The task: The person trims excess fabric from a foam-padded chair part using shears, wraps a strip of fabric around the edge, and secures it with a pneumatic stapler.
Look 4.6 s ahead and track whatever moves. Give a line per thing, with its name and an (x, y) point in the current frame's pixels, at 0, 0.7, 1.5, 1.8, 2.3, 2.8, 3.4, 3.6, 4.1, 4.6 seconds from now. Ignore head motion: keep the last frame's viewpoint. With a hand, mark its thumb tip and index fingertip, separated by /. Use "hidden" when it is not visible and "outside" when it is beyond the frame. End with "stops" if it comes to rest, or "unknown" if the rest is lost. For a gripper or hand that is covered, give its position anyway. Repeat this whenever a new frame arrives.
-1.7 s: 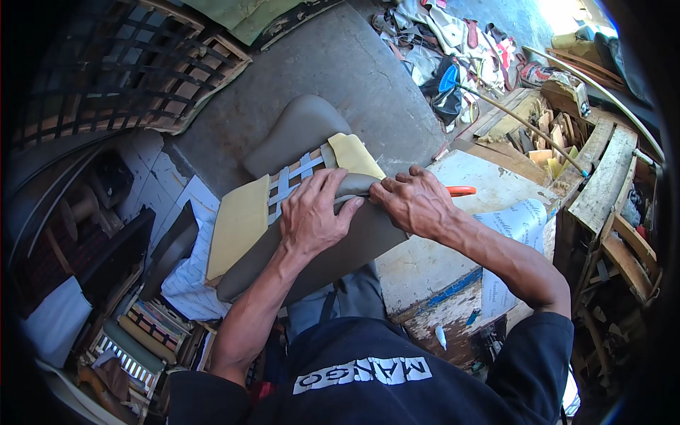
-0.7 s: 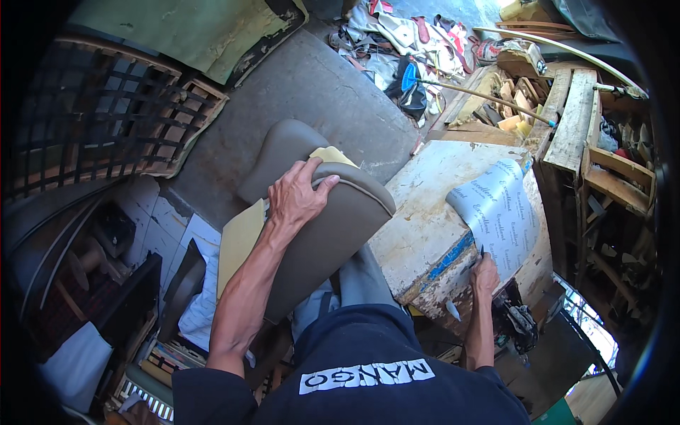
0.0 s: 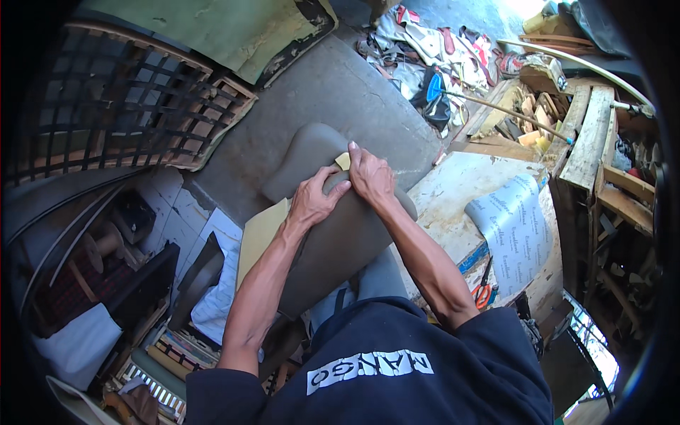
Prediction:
foam-padded chair part with grey upholstery: (319, 223) (294, 236) (296, 242) (282, 240) (301, 226) (307, 221) (311, 225) (308, 224) (320, 200) (309, 196)
left hand: (339, 177)/(332, 167) (282, 249)/(275, 240) (263, 261)/(264, 261) (256, 260)/(258, 261) (252, 252)/(255, 255) (241, 250)/(245, 253) (236, 261)/(256, 258) (236, 262)/(254, 260) (231, 198)/(246, 201) (231, 176)/(242, 177)
right hand: (350, 143)/(354, 159) (318, 150)/(332, 158) (395, 136)/(398, 116) (321, 159)/(329, 150) (259, 244)/(268, 235) (402, 168)/(401, 171) (356, 135)/(362, 154) (372, 156)/(379, 174) (395, 218)/(399, 200) (340, 260)/(352, 226)

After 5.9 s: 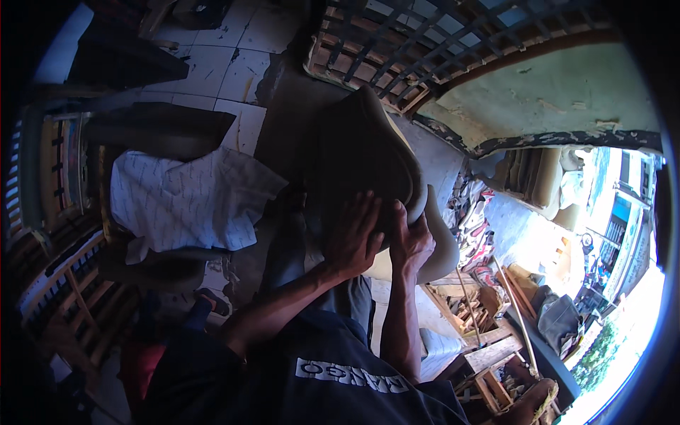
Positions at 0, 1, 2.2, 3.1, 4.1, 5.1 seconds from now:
foam-padded chair part with grey upholstery: (374, 181) (360, 179) (336, 171) (319, 169) (326, 169) (376, 187)
left hand: (380, 233)/(375, 199) (330, 191)/(307, 163) (339, 179)/(317, 155) (338, 186)/(305, 157) (320, 131)/(324, 125) (287, 225)/(295, 223)
right hand: (398, 202)/(412, 204) (327, 186)/(343, 168) (333, 124)/(335, 124) (337, 127)/(339, 126) (336, 129)/(337, 128) (461, 210)/(472, 208)

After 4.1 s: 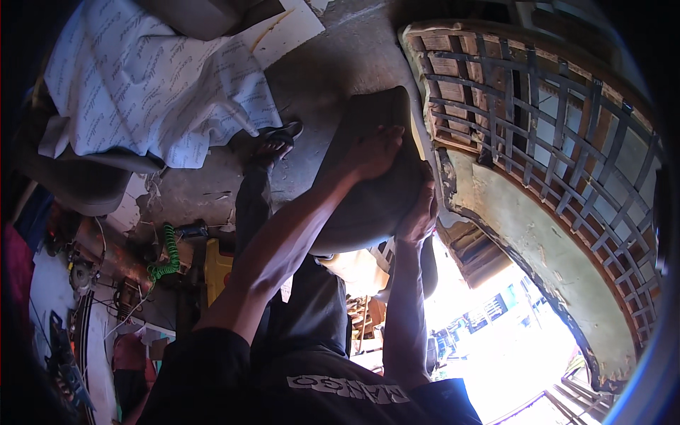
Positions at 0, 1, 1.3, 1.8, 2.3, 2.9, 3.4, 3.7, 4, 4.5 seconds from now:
foam-padded chair part with grey upholstery: (377, 191) (383, 210) (357, 197) (364, 206) (363, 203) (363, 204) (364, 200) (358, 198) (377, 169) (464, 265)
left hand: (402, 144)/(403, 131) (271, 195)/(280, 193) (261, 193)/(272, 191) (262, 195)/(270, 195) (264, 193)/(270, 189) (275, 174)/(283, 169) (276, 156)/(286, 151) (268, 122)/(280, 118) (411, 328)/(435, 277) (420, 329)/(462, 313)
right hand: (436, 181)/(425, 164) (428, 269)/(433, 270) (404, 280)/(415, 289) (401, 281)/(407, 283) (401, 275)/(407, 277) (399, 279)/(408, 280) (384, 265)/(394, 263) (414, 280)/(420, 278) (467, 291)/(465, 291) (466, 253)/(452, 247)

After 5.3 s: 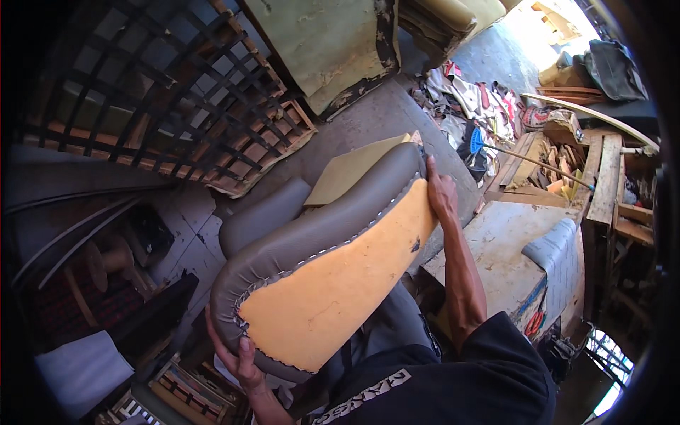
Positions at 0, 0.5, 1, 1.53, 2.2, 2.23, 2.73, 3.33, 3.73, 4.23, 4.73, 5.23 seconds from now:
foam-padded chair part with grey upholstery: (319, 260) (414, 228) (440, 222) (403, 206) (408, 169) (406, 162) (401, 172) (403, 176) (400, 176) (370, 209) (397, 191) (417, 192)
long grey fabric strip: hidden hidden hidden hidden (437, 314) (437, 314) (437, 314) (437, 314) (437, 314) (365, 271) (366, 304) (443, 384)
left hand: (242, 340)/(209, 305) (327, 264)/(320, 235) (342, 251)/(352, 237) (340, 204)/(328, 205) (333, 163)/(318, 161) (329, 154)/(313, 153) (332, 157)/(312, 151) (327, 163)/(314, 158) (318, 172)/(311, 164) (336, 183)/(330, 168) (332, 179)/(328, 173) (353, 191)/(333, 185)
right hand: (426, 156)/(425, 181) (529, 173)/(516, 190) (520, 169)/(510, 193) (503, 209)/(506, 208) outside outside outside (529, 419)/(548, 408) (463, 360)/(470, 341) (370, 287)/(373, 281) (368, 313)/(367, 310) (447, 404)/(445, 388)

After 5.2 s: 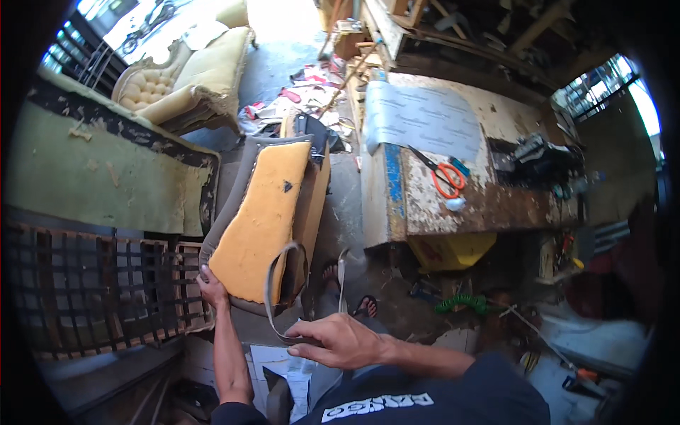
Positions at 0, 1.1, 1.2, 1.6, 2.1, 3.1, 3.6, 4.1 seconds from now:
foam-padded chair part with grey upholstery: (268, 218) (281, 212) stops
long grey fabric strip: (285, 335) (255, 253) (243, 238) (262, 189) (303, 170) (303, 160) (301, 163) (298, 153)
left hand: (204, 264)/(204, 270) (205, 247)/(205, 240) (178, 233)/(177, 228) (263, 179)/(265, 158) (289, 163)/(283, 168) (310, 143)/(303, 146) (307, 144)/(304, 142) (301, 142)/(300, 139)
right hand: (296, 352)/(293, 338) (311, 263)/(307, 247) (319, 242)/(317, 231) (278, 191)/(282, 192) (341, 171)/(345, 169) (316, 154)/(312, 157) (307, 162)/(306, 163) (325, 250)/(329, 246)

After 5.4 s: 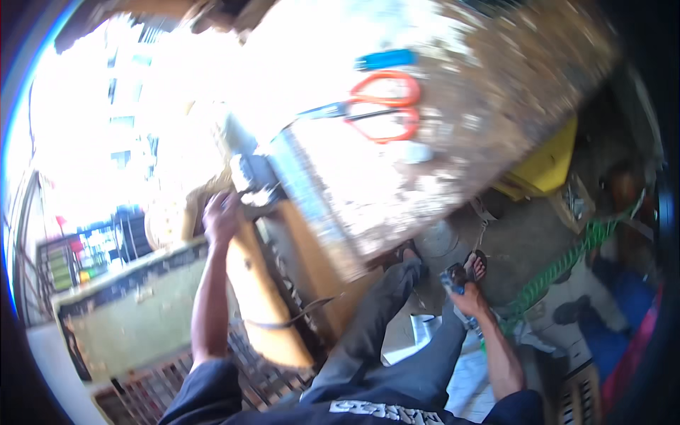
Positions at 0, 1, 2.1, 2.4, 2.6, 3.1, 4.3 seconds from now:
long grey fabric strip: (242, 207) (235, 212) (230, 219) (231, 220) (232, 219) (231, 219) (219, 244)
blue pneumatic stapler: (456, 280) (274, 219) (281, 225) (257, 232) (263, 240) (253, 240) (248, 243)
left hand: (234, 196)/(230, 192) (232, 220)/(232, 210) (228, 227)/(226, 221) (230, 228)/(227, 221) (233, 226)/(230, 219) (234, 225)/(230, 217) (218, 254)/(213, 248)
right hand: (451, 293)/(458, 283) (266, 238)/(260, 227) (273, 249)/(270, 242) (249, 259)/(250, 257) (256, 268)/(252, 265) (246, 271)/(250, 242) (241, 272)/(248, 259)

